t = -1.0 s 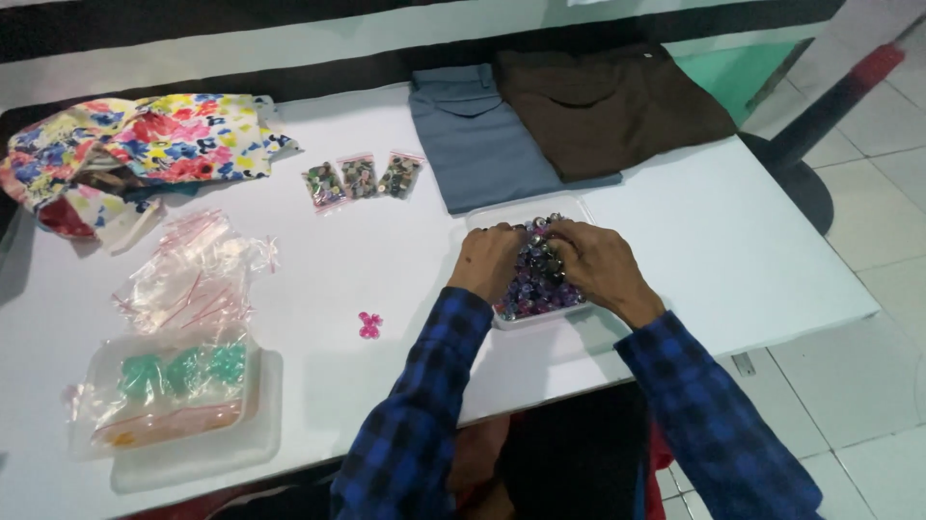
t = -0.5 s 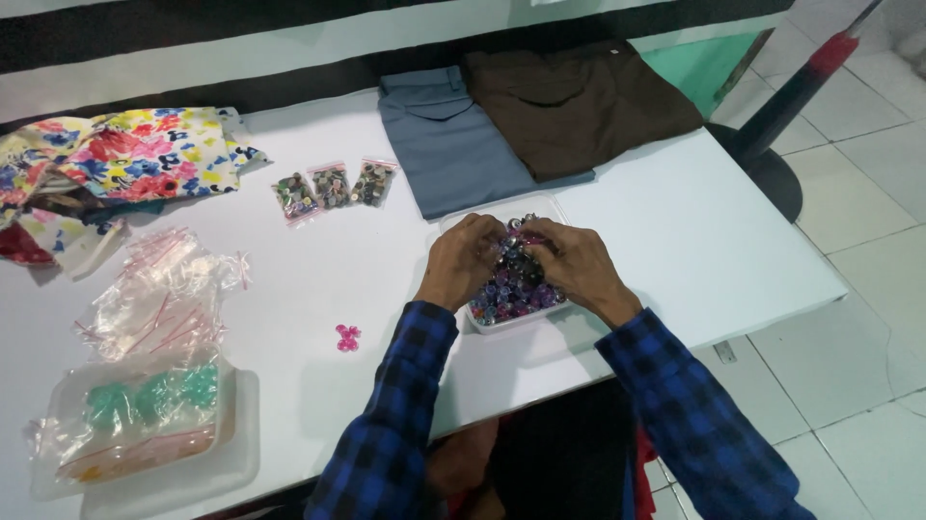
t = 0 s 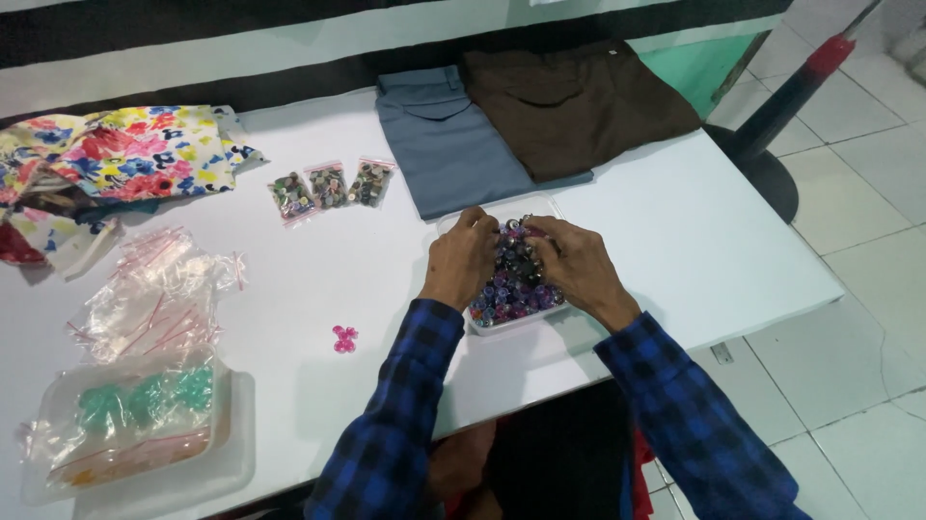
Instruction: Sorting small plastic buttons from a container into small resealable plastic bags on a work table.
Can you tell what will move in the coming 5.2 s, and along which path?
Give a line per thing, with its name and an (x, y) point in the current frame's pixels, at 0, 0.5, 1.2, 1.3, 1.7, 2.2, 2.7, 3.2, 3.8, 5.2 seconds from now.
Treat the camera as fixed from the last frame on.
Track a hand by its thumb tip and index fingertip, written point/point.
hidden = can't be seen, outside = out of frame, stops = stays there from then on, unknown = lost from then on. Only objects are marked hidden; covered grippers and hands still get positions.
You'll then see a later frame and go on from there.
pink button: hidden hidden hidden hidden hidden (413, 316) (327, 368) stops
pink button: hidden hidden hidden hidden hidden (430, 323) (342, 363) stops
left hand: (493, 238)/(498, 230) (514, 223)/(515, 231) (503, 240)/(511, 225) (499, 245)/(503, 228) (508, 244)/(511, 233) (405, 327)/(401, 314) (325, 375)/(322, 368) (322, 377)/(307, 356) stops
right hand: (529, 239)/(523, 224) (540, 231)/(531, 215) (534, 241)/(528, 220) (532, 242)/(527, 220) (524, 243)/(523, 229) (421, 337)/(417, 324) (335, 372)/(336, 357) (345, 363)/(337, 331) (339, 345)/(310, 336) (330, 356)/(315, 321)

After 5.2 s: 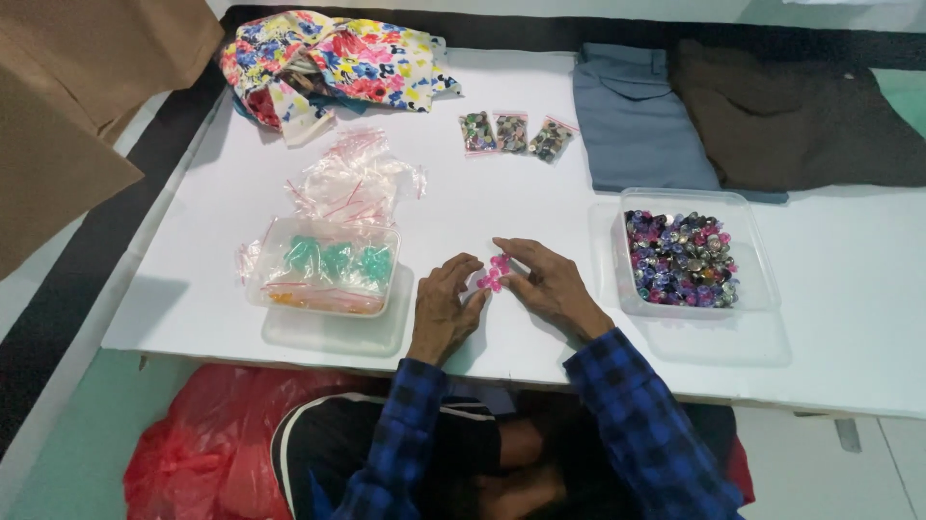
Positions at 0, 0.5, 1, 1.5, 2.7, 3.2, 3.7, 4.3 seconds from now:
cluster of pink buttons: (499, 266) (500, 266) (500, 266) (500, 266) (500, 266) (500, 266) (497, 272) (484, 278)
pink button: hidden hidden hidden hidden hidden (528, 296) (499, 293) (492, 300)
left hand: (487, 288)/(483, 267) (482, 286)/(479, 265) (489, 287)/(484, 264) (510, 281)/(501, 259) (658, 229)/(664, 216) (501, 298)/(488, 275) (492, 296)/(484, 272) (447, 268)/(449, 253)
right hand: (499, 275)/(495, 241) (501, 286)/(502, 244) (506, 285)/(514, 246) (537, 292)/(540, 264) (681, 233)/(675, 211) (526, 302)/(526, 291) (503, 276)/(507, 255) (485, 250)/(479, 240)

